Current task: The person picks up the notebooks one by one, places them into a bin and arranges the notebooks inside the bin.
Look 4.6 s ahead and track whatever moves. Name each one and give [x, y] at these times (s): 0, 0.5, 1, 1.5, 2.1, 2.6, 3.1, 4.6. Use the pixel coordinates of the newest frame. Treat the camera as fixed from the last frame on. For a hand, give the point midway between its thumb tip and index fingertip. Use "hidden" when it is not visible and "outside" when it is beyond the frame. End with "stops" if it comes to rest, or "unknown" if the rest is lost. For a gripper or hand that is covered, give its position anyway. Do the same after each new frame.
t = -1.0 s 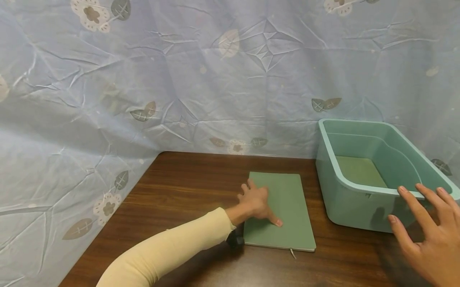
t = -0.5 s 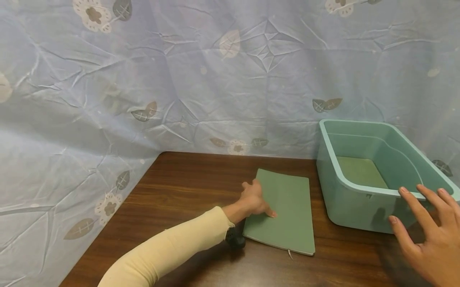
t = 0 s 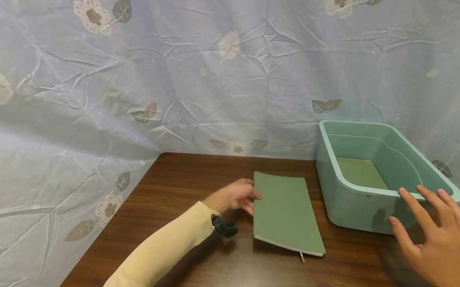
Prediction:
green notebook: [285, 212] [276, 202] [277, 168] [282, 136] [288, 129] [314, 137] [352, 151] [365, 174]
left hand: [253, 190] [242, 178] [240, 152] [242, 126] [249, 121] [273, 127] [310, 135] [360, 135]

